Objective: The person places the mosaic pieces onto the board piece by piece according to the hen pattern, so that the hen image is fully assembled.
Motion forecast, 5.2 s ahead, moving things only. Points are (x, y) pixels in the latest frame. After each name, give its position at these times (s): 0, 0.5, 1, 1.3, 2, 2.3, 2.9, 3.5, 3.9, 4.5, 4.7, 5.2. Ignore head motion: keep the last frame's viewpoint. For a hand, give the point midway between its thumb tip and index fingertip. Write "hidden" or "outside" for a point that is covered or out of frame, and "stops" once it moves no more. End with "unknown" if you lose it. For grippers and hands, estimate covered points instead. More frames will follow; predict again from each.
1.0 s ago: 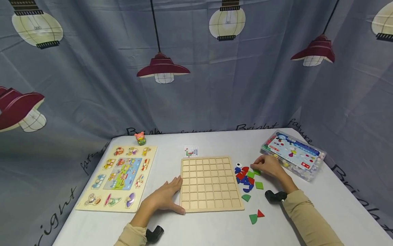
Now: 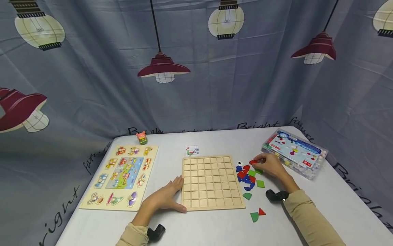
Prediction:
red quarter-circle mosaic piece: (253, 162) (239, 159) (218, 160) (204, 164) (195, 166) stops
right hand: (258, 163) (244, 160) (221, 161) (208, 164) (198, 167) (197, 168) (198, 169) (202, 166) (211, 161) (237, 158) (242, 160) (243, 163)

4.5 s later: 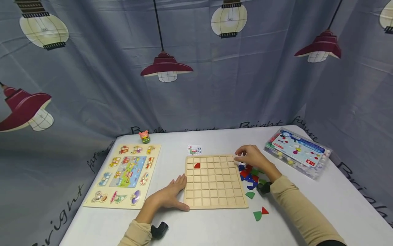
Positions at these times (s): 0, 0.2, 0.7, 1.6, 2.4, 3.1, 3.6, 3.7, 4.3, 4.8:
white eye mosaic piece: hidden hidden (243, 162) (243, 161) (235, 158) (210, 160) (201, 163) (199, 164) (196, 170) (197, 171)
right hand: (239, 158) (244, 160) (246, 162) (246, 162) (238, 160) (213, 163) (203, 166) (202, 167) (199, 173) (199, 174)

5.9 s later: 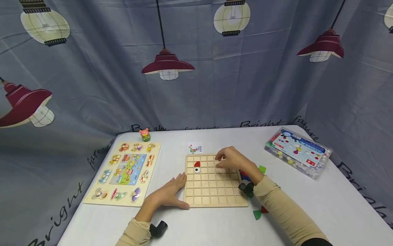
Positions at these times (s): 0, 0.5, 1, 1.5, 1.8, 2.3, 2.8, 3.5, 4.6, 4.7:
red triangle mosaic piece: hidden hidden hidden (248, 169) (248, 168) (249, 167) (241, 163) (210, 163) (189, 170) (189, 171)
right hand: (219, 164) (239, 162) (249, 169) (251, 170) (251, 170) (252, 170) (243, 166) (214, 166) (193, 173) (193, 173)

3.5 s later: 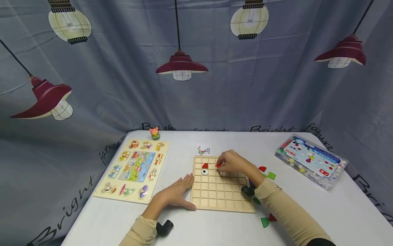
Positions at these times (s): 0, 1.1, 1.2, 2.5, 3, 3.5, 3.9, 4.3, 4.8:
red triangle mosaic piece: (219, 165) (197, 171) stops
right hand: (222, 168) (201, 175) (201, 175) (205, 170) (217, 169) (236, 168) (252, 170) (267, 173) (274, 176)

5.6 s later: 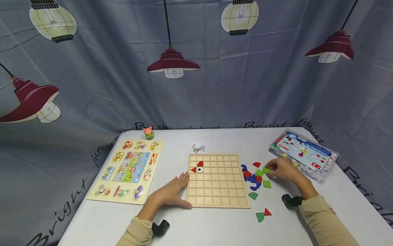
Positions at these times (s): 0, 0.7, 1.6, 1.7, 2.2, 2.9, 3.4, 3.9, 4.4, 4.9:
light green square mosaic piece: (266, 170) (250, 163) (223, 165) (220, 166) (205, 172) (200, 176) stops
right hand: (270, 173) (254, 165) (226, 167) (223, 168) (208, 173) (203, 178) (203, 180) (206, 177) (215, 176) (233, 173)

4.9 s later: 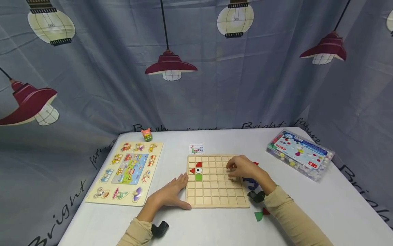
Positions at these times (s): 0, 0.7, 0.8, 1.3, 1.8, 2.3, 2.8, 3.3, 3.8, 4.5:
light green square mosaic piece: (265, 184) (265, 184) (265, 184) (265, 183) (265, 184) (259, 181) (237, 176) (219, 177) (205, 180) (199, 184)
right hand: (232, 173) (255, 178) (258, 180) (268, 185) (269, 187) (263, 184) (240, 178) (222, 179) (208, 183) (202, 187)

